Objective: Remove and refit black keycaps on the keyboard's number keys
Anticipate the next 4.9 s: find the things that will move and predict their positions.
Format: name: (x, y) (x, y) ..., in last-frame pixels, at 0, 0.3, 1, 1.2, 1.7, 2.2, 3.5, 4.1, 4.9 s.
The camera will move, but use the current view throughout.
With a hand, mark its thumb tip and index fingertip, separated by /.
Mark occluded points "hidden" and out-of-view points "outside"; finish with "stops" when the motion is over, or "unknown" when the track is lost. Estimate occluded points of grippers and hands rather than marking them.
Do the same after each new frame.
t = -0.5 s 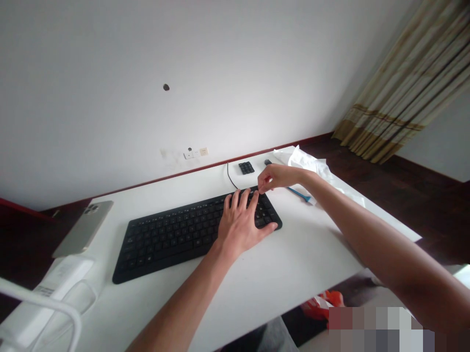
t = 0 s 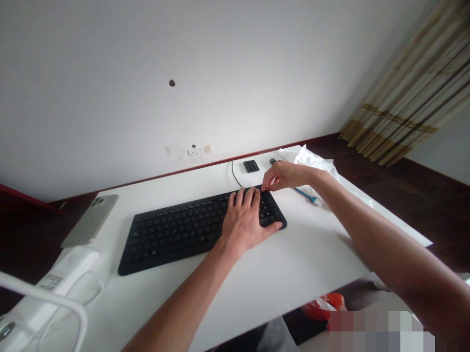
black keycap: hidden hidden hidden hidden hidden hidden (249, 160) (250, 158) (234, 197)
left hand: (281, 223)/(261, 191) (280, 222)/(261, 191) (281, 222)/(262, 192) (281, 222)/(262, 192) (280, 223)/(268, 191) (279, 223)/(267, 194) (282, 224)/(267, 191) (282, 224)/(266, 192) (303, 270)/(295, 264)
right hand: (268, 192)/(264, 192) (270, 195)/(265, 193) (269, 195)/(266, 194) (269, 196)/(266, 194) (258, 173)/(263, 172) (248, 159)/(265, 171) (250, 161)/(249, 161) (252, 157)/(250, 157) (236, 199)/(235, 197)

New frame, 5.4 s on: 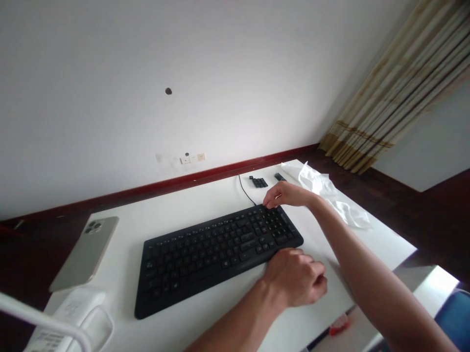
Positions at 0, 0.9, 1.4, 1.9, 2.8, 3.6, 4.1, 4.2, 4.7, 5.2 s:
black keycap: (266, 206) (265, 209) (265, 205) (272, 205) (275, 211) (274, 212) (274, 210) hidden hidden hidden
left hand: (326, 281)/(317, 280) (325, 279)/(316, 279) (324, 279)/(316, 280) (324, 279)/(316, 281) (324, 279)/(317, 280) (324, 279)/(317, 280) (323, 278)/(316, 280) (325, 280)/(318, 281) (298, 242)/(282, 210) (297, 239)/(280, 213)
right hand: (267, 209)/(264, 206) (269, 211)/(265, 210) (265, 205)/(264, 206) (272, 210)/(264, 204) (277, 216)/(273, 212) (276, 216)/(273, 214) (274, 209)/(273, 206) (274, 204)/(278, 202) (268, 187)/(279, 189) (270, 181)/(284, 191)

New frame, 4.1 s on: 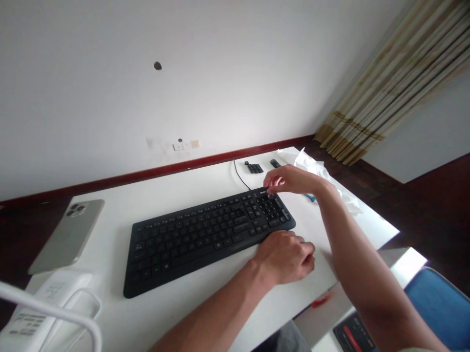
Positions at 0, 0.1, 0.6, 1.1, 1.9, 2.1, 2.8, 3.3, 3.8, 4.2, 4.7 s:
left hand: (312, 257)/(305, 258) (313, 259)/(307, 260) (290, 224)/(276, 193) (289, 221)/(274, 197) (289, 221)/(271, 194) (288, 221)/(271, 194) (275, 206)/(273, 195) (269, 197)/(274, 194) (270, 197)/(272, 197) (269, 196)/(270, 196) (270, 197)/(274, 197)
right hand: (269, 193)/(268, 190) (268, 188)/(272, 187) (264, 170)/(275, 173) (266, 162)/(280, 174) (266, 157)/(278, 171) (255, 167)/(270, 177) (263, 161)/(274, 172) stops

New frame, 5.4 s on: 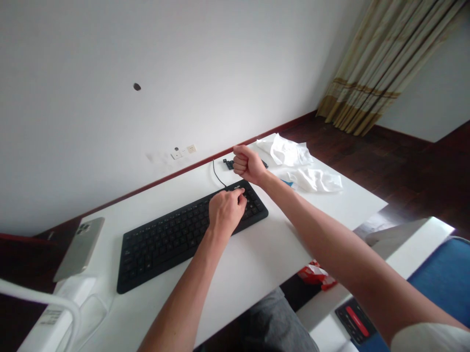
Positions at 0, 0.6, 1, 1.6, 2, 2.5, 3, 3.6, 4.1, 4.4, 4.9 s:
left hand: (240, 195)/(243, 189) (233, 192)/(238, 186) (211, 208)/(213, 204) (208, 209)/(210, 207) (204, 211)/(207, 210) (215, 204)/(215, 203) (235, 192)/(237, 190) (237, 194)/(239, 193) (230, 196)/(238, 193) (227, 196)/(235, 195) (235, 196)/(239, 193)
right hand: (234, 145)/(248, 155) (232, 156)/(247, 162) (241, 152)/(254, 159) (239, 155)/(251, 161) (238, 156)/(249, 161) (237, 155)/(250, 161) (238, 154)/(249, 162) (237, 154)/(248, 162) (226, 152)/(242, 160) (225, 158)/(239, 166) (234, 152)/(247, 159)

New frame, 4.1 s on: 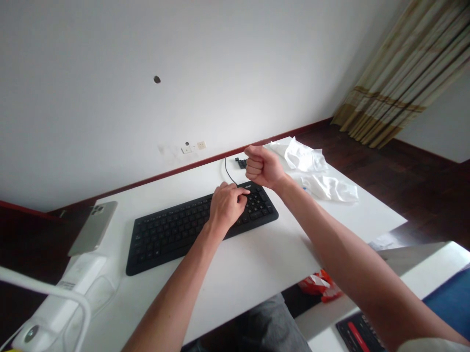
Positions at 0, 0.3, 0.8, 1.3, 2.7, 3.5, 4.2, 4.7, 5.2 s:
black keycap: (237, 159) (237, 159) (237, 159) (237, 159) (237, 159) (231, 157) (243, 191) (239, 195) (238, 195)
left hand: (240, 193)/(249, 191) (238, 194)/(246, 194) (246, 194)/(250, 192) (248, 193)/(253, 190) (222, 198)/(225, 192) (215, 202)/(217, 196) stops
right hand: (245, 148)/(259, 159) (242, 155)/(254, 164) (251, 149)/(262, 158) (249, 152)/(260, 159) (250, 149)/(261, 160) (231, 160)/(230, 158) (244, 193)/(243, 189) (239, 196)/(239, 196) (238, 196)/(238, 200)

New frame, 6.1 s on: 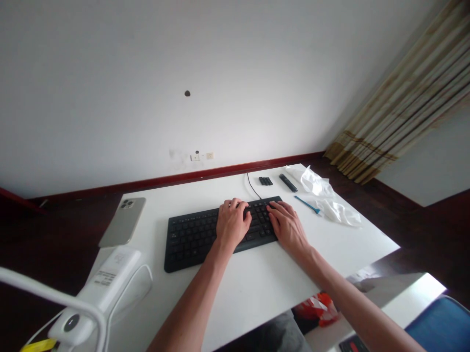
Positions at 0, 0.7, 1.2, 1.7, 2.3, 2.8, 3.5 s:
black keyboard: (229, 232) (233, 228) (236, 227) (226, 218) stops
left hand: (248, 212)/(249, 207) (237, 243)/(233, 219) (206, 269)/(195, 241) (196, 248)/(188, 224) stops
right hand: (271, 215)/(265, 209) (271, 215)/(267, 208) (278, 210)/(277, 201) (266, 204)/(265, 195) (274, 174)/(270, 167) (267, 183)/(263, 183) (275, 188)/(274, 189)

